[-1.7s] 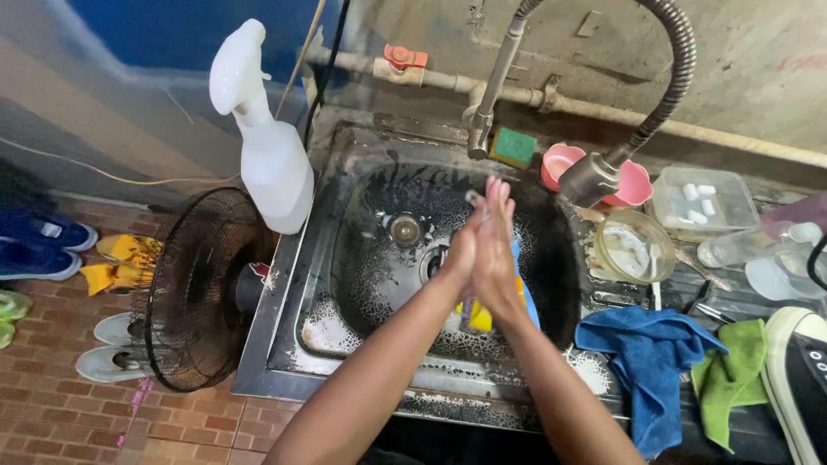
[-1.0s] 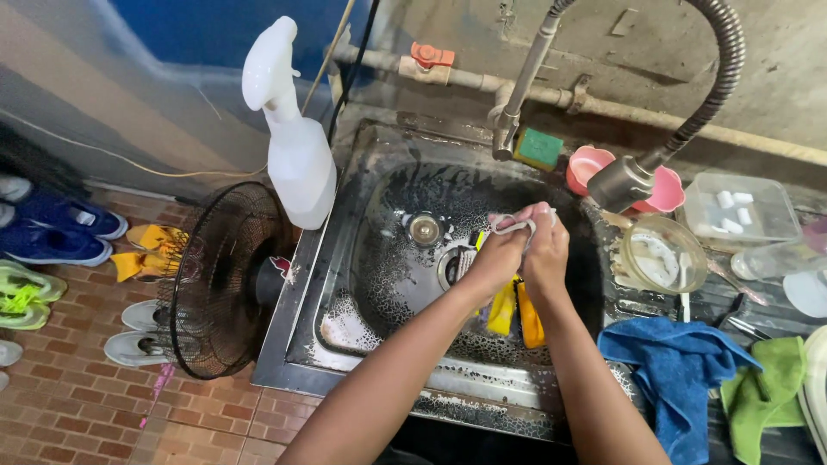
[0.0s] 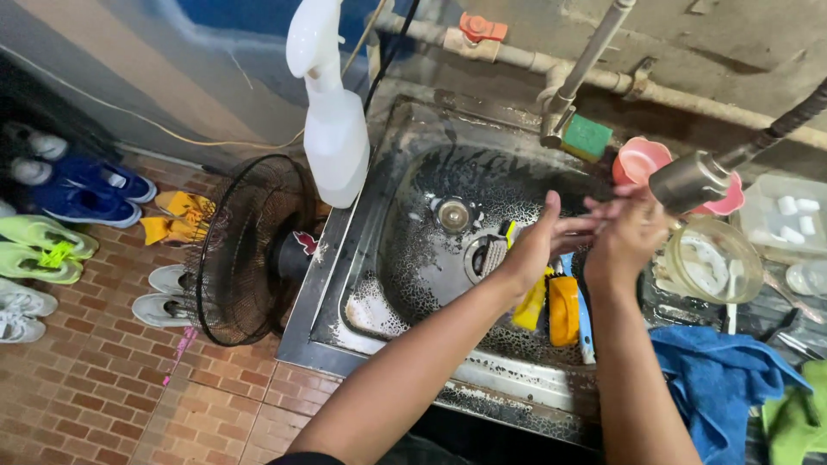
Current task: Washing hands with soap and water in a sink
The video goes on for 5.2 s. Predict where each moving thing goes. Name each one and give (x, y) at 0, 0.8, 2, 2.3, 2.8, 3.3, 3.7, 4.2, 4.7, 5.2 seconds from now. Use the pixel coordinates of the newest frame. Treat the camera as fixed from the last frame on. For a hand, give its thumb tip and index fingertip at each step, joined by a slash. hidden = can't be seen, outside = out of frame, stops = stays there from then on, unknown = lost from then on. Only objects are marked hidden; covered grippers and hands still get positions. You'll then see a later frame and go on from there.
white shoelace bundle: (552, 213) (552, 207) hidden hidden (583, 259) (575, 244) (569, 232) (561, 216) (534, 204) (604, 205)
left hand: (547, 193)/(596, 226) (546, 198)/(557, 177) (505, 174)/(540, 164) (555, 183)/(557, 160) (558, 197)/(615, 248) (510, 193)/(517, 172) (534, 199)/(538, 181) (573, 232)/(578, 221) (537, 196)/(557, 200) (558, 203)/(613, 218)
right hand: (651, 190)/(624, 192) (546, 228)/(533, 194) (517, 243)/(523, 196) (549, 219)/(549, 196) (665, 200)/(625, 229) (562, 217)/(563, 171) (564, 217)/(572, 174) (608, 198)/(604, 171) (548, 218)/(543, 180) (610, 189)/(592, 183)

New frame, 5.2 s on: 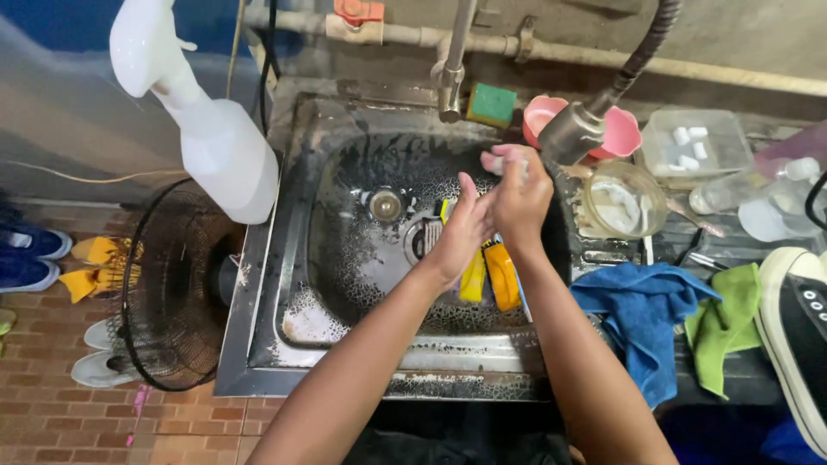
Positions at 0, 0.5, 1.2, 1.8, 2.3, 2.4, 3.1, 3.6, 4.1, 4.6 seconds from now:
white shoelace bundle: (509, 168) (456, 181) (494, 176) (477, 168) (483, 201) (494, 198) (537, 172) (466, 194) (479, 156) (482, 179)
left hand: (463, 175)/(520, 179) (446, 158)/(476, 167) (489, 188)/(486, 156) (478, 160)/(502, 145) (491, 201)/(505, 199) (496, 203)/(511, 200) (470, 169)/(529, 192) (436, 172)/(478, 179) (466, 175)/(484, 159) (491, 206)/(478, 177)
right hand: (511, 151)/(494, 149) (480, 177)/(471, 174) (494, 160)/(493, 125) (483, 185)/(484, 150) (501, 161)/(466, 194) (521, 160)/(495, 160) (560, 150)/(530, 158) (471, 188)/(460, 155) (470, 177)/(463, 130) (503, 157)/(509, 119)

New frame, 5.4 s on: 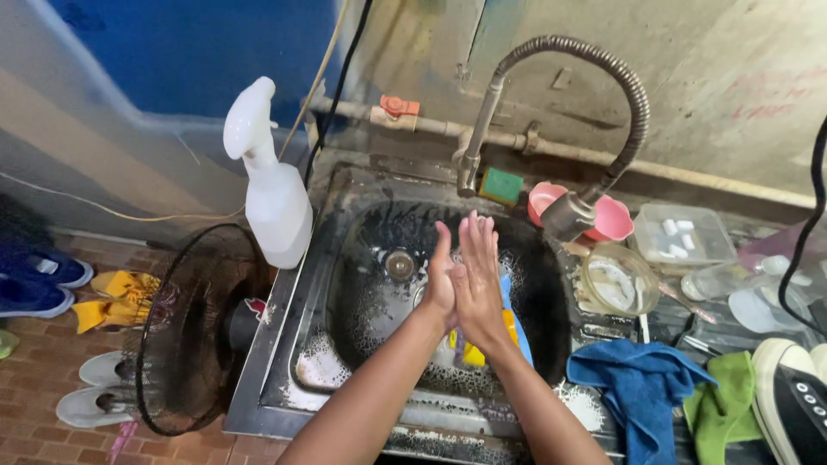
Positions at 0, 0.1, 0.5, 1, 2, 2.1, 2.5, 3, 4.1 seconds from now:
white shoelace bundle: (501, 263) (503, 266) (508, 275) (458, 257) (497, 255) (489, 271) (475, 259) (512, 276) (498, 233)
left hand: (442, 223)/(485, 214) (444, 229)/(502, 223) (478, 238)/(512, 250) (460, 239)/(474, 222) (489, 245)/(508, 255) (484, 241)/(494, 233) (466, 238)/(494, 231) (461, 233)/(491, 250) (461, 237)/(508, 231)
right hand: (495, 248)/(472, 241) (514, 226)/(488, 223) (548, 225)/(535, 252) (491, 217)/(492, 208) (504, 245)/(497, 207) (499, 250)/(489, 209) (483, 247)/(481, 223) (570, 224)/(546, 248) (507, 217)/(493, 212)

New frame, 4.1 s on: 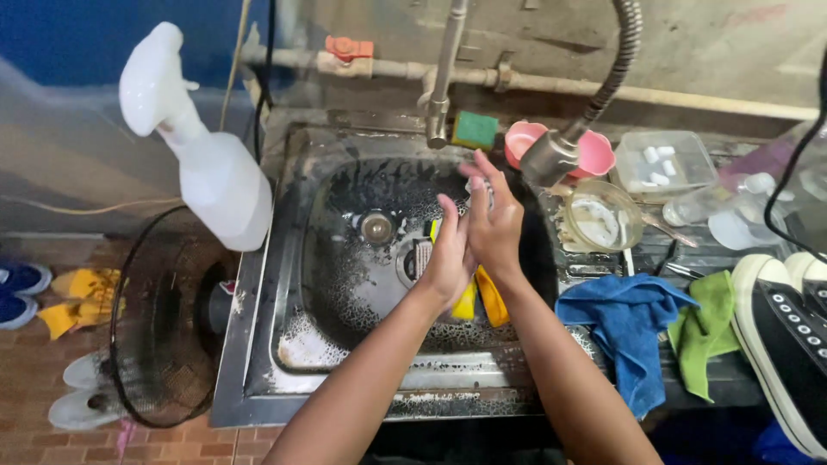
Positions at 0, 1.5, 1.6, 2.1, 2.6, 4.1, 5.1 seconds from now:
white shoelace bundle: (477, 191) (465, 206) (466, 210) (440, 217) (506, 230) (502, 224) (535, 208)
metal faucet lever: (435, 141) (435, 141) (435, 141) (435, 141) (435, 141) (437, 135) (412, 146)
left hand: (437, 200)/(488, 186) (483, 218)/(479, 195) (470, 213)/(473, 196) (400, 195)/(453, 181) (442, 197)/(486, 214) (463, 130)/(413, 130) (504, 157)/(496, 165)
right hand: (485, 173)/(470, 168) (495, 189)/(477, 164) (486, 188)/(438, 188) (489, 186)/(467, 171) (526, 187)/(522, 194) (521, 184)/(511, 220) (556, 185)/(494, 184)

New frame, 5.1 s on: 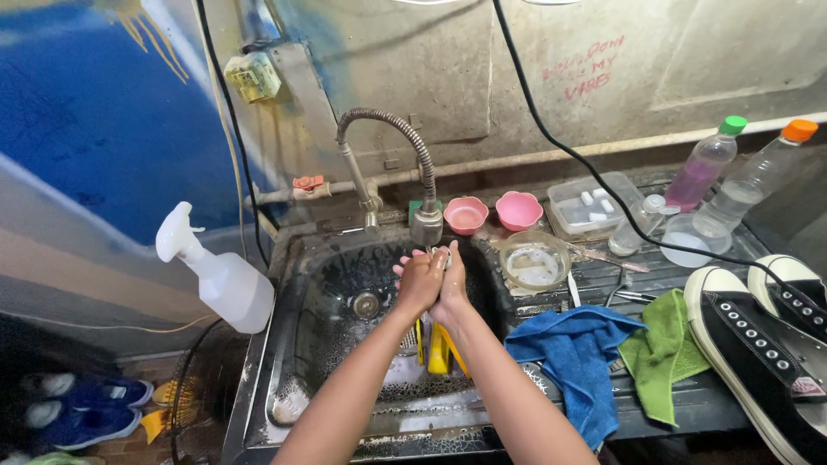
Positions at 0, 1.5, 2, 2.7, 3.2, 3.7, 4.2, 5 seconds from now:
white shoelace bundle: (443, 257) (419, 262) (436, 262) (414, 263) (428, 263) (425, 267) (428, 268) (414, 272)
left hand: (402, 225)/(411, 232) (413, 244)/(427, 254) (435, 252)/(440, 249) (403, 249)/(433, 254) (428, 245)/(440, 260) (416, 264)/(429, 273) (428, 260)/(434, 269) (401, 262)/(416, 266)
right hand: (447, 236)/(409, 245) (447, 240)/(427, 260) (439, 242)/(423, 267) (414, 244)/(405, 273) (418, 237)/(406, 266) (431, 250)/(418, 272) (435, 243)/(415, 246) (414, 258)/(408, 267)

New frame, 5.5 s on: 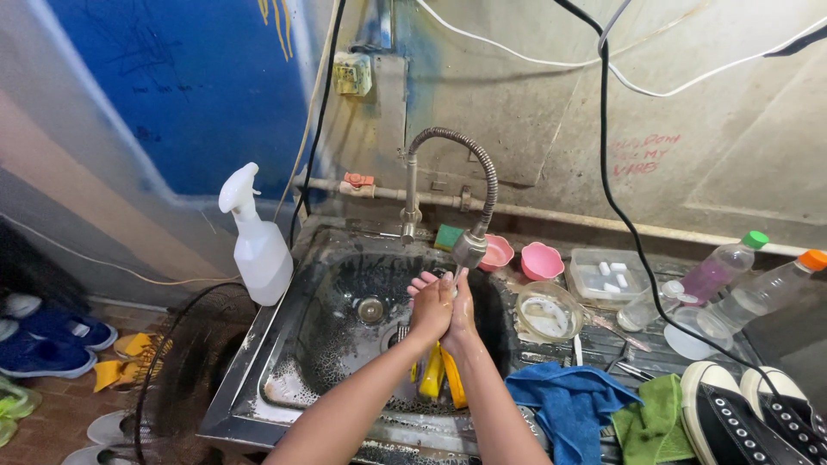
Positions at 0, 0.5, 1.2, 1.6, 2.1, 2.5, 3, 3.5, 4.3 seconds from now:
white shoelace bundle: (441, 296) (443, 305) (400, 296) (401, 303) (402, 278) (428, 294) (411, 292) (415, 285) (409, 279)
metal faucet lever: (390, 235) (391, 235) (407, 237) stops
left hand: (450, 279)/(455, 289) (392, 240)/(391, 233) (392, 267)/(410, 288) (389, 264)/(396, 282) (382, 270)/(418, 284) (385, 271)/(446, 291) (384, 271)/(414, 273) (401, 265)/(404, 301) (400, 271)/(420, 275)
right hand: (451, 270)/(421, 271) (465, 265)/(444, 292) (406, 278)/(405, 283) (403, 275)/(395, 265) (399, 273)/(396, 248) (456, 264)/(436, 275) (444, 279)/(437, 295) (449, 278)/(439, 292) (456, 274)/(443, 279)

